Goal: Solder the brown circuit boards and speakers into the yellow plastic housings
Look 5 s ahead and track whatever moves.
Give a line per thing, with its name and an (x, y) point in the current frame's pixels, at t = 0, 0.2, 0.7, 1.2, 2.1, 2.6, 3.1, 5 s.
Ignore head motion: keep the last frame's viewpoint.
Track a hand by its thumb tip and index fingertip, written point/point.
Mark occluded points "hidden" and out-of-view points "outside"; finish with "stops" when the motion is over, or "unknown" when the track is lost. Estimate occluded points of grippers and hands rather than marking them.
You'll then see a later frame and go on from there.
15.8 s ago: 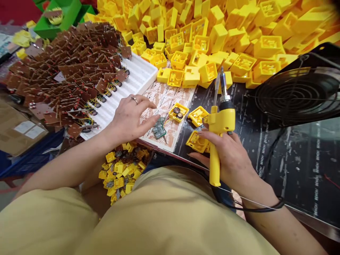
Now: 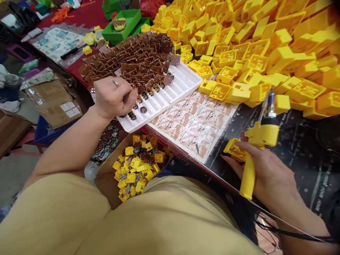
yellow soldering gun: (259, 137) (259, 141) (257, 142) (266, 144) (260, 146) (320, 163) outside (284, 225)
yellow plastic housing: (235, 149) (233, 152) (232, 152) (237, 153) (232, 153) (248, 157) (255, 161) (239, 164)
yellow plastic housing: hidden hidden hidden hidden hidden (266, 177) (278, 182) (269, 176)
circuit board with speaker: hidden hidden (185, 86) (204, 94) stops
circuit board with speaker: hidden hidden (176, 98) (182, 106) stops
circuit board with speaker: hidden hidden hidden (143, 87) (197, 94) stops
circuit board with speaker: hidden hidden hidden hidden (134, 85) (235, 141) (271, 159) hidden
left hand: (134, 94)/(134, 97) (125, 75)/(121, 83) (206, 44)/(182, 68) (154, 92)/(148, 87) (139, 89)/(130, 87) (252, 150)/(249, 146) (290, 150)/(277, 148) (224, 154)/(223, 156)
right hand: (226, 157)/(236, 144) (227, 156)/(235, 147) (228, 155)/(236, 147) (227, 160)/(239, 147) (229, 160)/(236, 147) (249, 169)/(271, 168) (262, 166)/(289, 171) outside/(284, 251)

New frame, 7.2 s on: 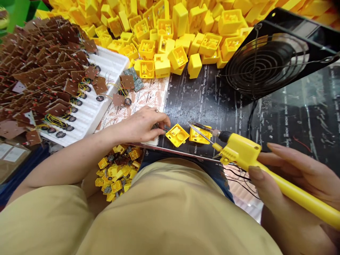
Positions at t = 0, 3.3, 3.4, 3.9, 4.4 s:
yellow soldering gun: (240, 153) (271, 126) (263, 123) (222, 115) (223, 113)
yellow plastic housing: (201, 134) (201, 134) (201, 134) (191, 131) (194, 128)
circuit board with speaker: (127, 83) (127, 83) (127, 83) (127, 72) (127, 58)
left hand: (162, 131)/(166, 130) (169, 135)/(182, 119) (172, 147)/(187, 134) (125, 97)/(126, 82) (128, 52)/(124, 50)
right hand: (242, 164)/(265, 146) (236, 147)/(253, 128) (233, 144)/(236, 130) (193, 140)/(198, 128) (195, 139)/(200, 125)

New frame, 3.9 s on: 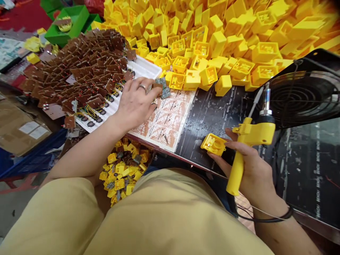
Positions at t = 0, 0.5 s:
circuit board with speaker: (166, 80) (171, 68)
left hand: (155, 101)/(159, 88) (173, 64)/(168, 62)

